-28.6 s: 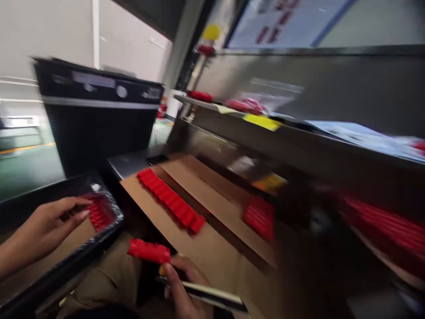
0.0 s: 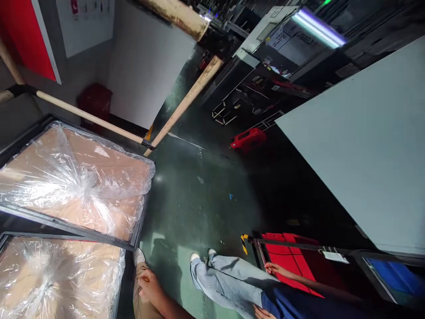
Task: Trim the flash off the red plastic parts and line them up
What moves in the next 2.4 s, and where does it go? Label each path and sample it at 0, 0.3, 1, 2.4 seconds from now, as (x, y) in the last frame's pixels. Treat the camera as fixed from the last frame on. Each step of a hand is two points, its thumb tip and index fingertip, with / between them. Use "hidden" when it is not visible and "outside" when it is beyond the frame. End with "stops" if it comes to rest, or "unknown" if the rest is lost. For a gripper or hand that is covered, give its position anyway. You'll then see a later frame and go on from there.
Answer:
clear plastic liner bag: (81, 183) (77, 188) (76, 196) (78, 191)
small yellow label: hidden (158, 199) (161, 178) hidden
right hand: (139, 266)/(143, 273) (153, 206)/(146, 204) (158, 191)/(157, 191) (157, 167)/(156, 165)

